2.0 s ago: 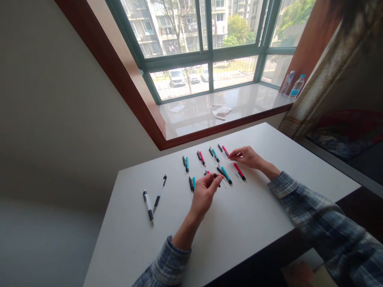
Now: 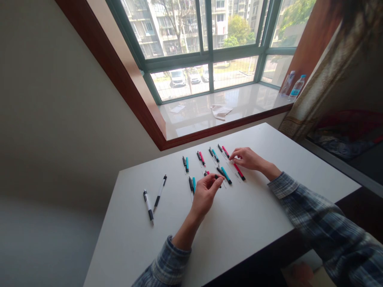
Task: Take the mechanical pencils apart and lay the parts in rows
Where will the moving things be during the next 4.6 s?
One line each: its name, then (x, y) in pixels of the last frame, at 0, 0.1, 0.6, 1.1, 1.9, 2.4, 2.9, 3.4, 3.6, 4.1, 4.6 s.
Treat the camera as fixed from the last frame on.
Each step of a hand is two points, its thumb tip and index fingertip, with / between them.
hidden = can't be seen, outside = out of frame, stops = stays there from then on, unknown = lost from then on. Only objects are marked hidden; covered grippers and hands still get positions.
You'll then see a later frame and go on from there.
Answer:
black pencil section: (217, 177) (217, 177) (218, 177) (218, 176) (218, 177) (218, 177) (225, 180) (228, 184) (224, 164) (230, 162) (232, 167)
left hand: (224, 177)/(225, 180) (224, 177)/(226, 180) (225, 177)/(226, 180) (225, 177)/(226, 180) (224, 177)/(226, 179) (224, 177)/(227, 180) (229, 181)/(231, 187) (234, 187)/(233, 190) (224, 181)/(229, 178) (220, 182)/(229, 179) (222, 183)/(231, 180)
right hand: (233, 160)/(229, 162) (233, 160)/(229, 162) (233, 161)/(230, 164) (234, 161)/(230, 165) (235, 161)/(231, 166) (228, 164)/(224, 165) (227, 179)/(221, 177) (229, 184)/(225, 183) (228, 161)/(225, 160) (229, 158)/(228, 157) (228, 162)/(228, 163)

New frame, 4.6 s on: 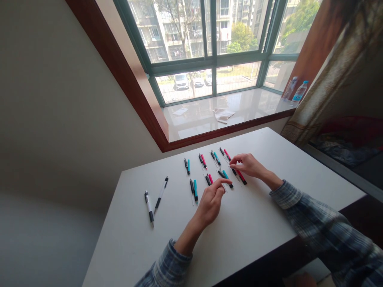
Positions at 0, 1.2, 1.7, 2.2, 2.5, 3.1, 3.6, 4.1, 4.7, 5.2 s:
left hand: (224, 186)/(233, 184) (213, 178)/(219, 175) (214, 176)/(221, 173) (211, 175)/(219, 171) (212, 175)/(221, 173) (215, 177)/(222, 175) stops
right hand: (230, 166)/(230, 166) (218, 186)/(217, 183) (216, 190)/(215, 187) (230, 159)/(229, 157) (231, 160)/(230, 160) (231, 163)/(227, 163) (234, 161)/(229, 161) (236, 166)/(229, 168) (237, 165)/(231, 167) (233, 167)/(241, 169)

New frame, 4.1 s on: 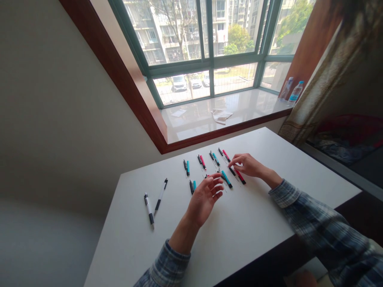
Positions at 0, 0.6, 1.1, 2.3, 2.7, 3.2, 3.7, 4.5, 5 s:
white and black mechanical pencil: (161, 196) (161, 196) (161, 196) (164, 193) (166, 187) (193, 206) (202, 206) (201, 199) (201, 199)
left hand: (214, 178)/(220, 175) (214, 178)/(219, 175) (213, 178)/(218, 175) (158, 198)/(158, 187) (160, 193)/(145, 178) (186, 197)/(180, 183) (183, 193)/(195, 187) (185, 186)/(196, 185) (186, 187)/(189, 184)
right hand: (234, 166)/(228, 169) (235, 165)/(230, 167) (232, 167)/(240, 168) (232, 167)/(238, 169) (223, 176)/(226, 180) (195, 202)/(193, 214) (203, 204)/(206, 221) (201, 198)/(197, 213) (201, 197)/(196, 212)

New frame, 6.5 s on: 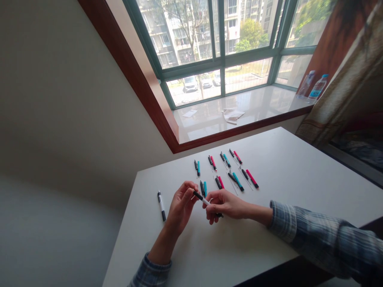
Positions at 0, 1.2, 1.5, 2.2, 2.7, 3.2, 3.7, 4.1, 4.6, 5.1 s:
left hand: (194, 190)/(195, 191) (196, 187)/(198, 194) (196, 187)/(201, 190) (198, 192)/(205, 198) (198, 192)/(205, 188) (200, 194)/(205, 188) (200, 196)/(207, 186) (205, 199)/(201, 198) (202, 194)/(206, 190) (201, 196)/(196, 196)
right hand: (206, 211)/(206, 210) (210, 200)/(207, 208) (209, 200)/(207, 209) (210, 202)/(206, 214) (210, 197)/(207, 208) (209, 197)/(207, 207) (210, 202)/(208, 205) (209, 213)/(207, 208) (209, 201)/(205, 207) (207, 209)/(205, 205)

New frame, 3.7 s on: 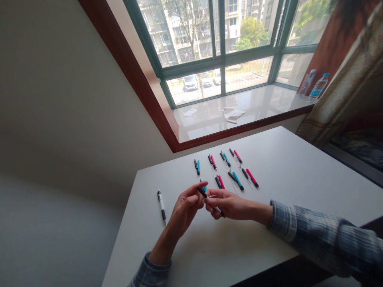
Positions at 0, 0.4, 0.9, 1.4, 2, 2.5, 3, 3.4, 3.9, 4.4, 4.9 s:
white and black mechanical pencil: (211, 203) (210, 202) (211, 203) (208, 201) (217, 195) (218, 194) (230, 165) (247, 150) (243, 151) (242, 152) (236, 160)
black pencil section: hidden hidden hidden hidden (190, 183) (203, 195) (220, 161) (243, 148) (239, 151) stops
left hand: (200, 195)/(207, 184) (205, 198)/(201, 196) (202, 192)/(206, 189) (201, 194)/(196, 195) (185, 179)/(188, 180) (203, 189)/(204, 192) (199, 192)/(202, 188) (204, 195)/(204, 191) (206, 197)/(206, 192) (208, 197)/(208, 192) (209, 187)/(209, 180)
right hand: (209, 201)/(208, 203) (208, 212)/(207, 207) (209, 199)/(205, 206) (206, 208)/(205, 204) (205, 207)/(208, 206) (206, 201)/(209, 196) (222, 168)/(220, 159) (242, 152)/(241, 145) (239, 154)/(236, 148) (238, 154)/(236, 149) (231, 152)/(225, 156)

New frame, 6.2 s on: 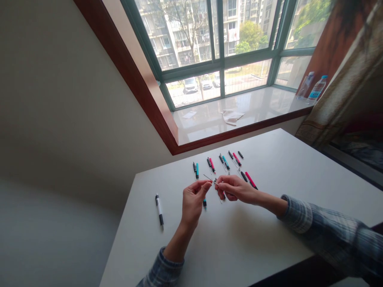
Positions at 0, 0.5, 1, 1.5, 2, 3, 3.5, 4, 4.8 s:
white and black mechanical pencil: (220, 186) (222, 186) (227, 186) (247, 156) (248, 159) (248, 157) (250, 154) (249, 152) (249, 151)
thin inner refill tube: (209, 179) (190, 174) (212, 187) (237, 151) (241, 160) hidden hidden hidden hidden
left hand: (210, 182)/(210, 183) (186, 172)/(188, 172) (208, 180)/(208, 181) (206, 180)/(207, 179) (210, 182)/(211, 183) (210, 181)/(212, 183) (210, 182)/(211, 183) (212, 183)/(213, 184) (213, 183)/(214, 184)
right hand: (217, 184)/(217, 190) (217, 182)/(220, 190) (217, 191)/(219, 194) (239, 158)/(242, 161) (243, 161)/(246, 162) (243, 158)/(246, 160) (244, 156)/(247, 157) (244, 154)/(246, 155) (245, 152)/(244, 151)

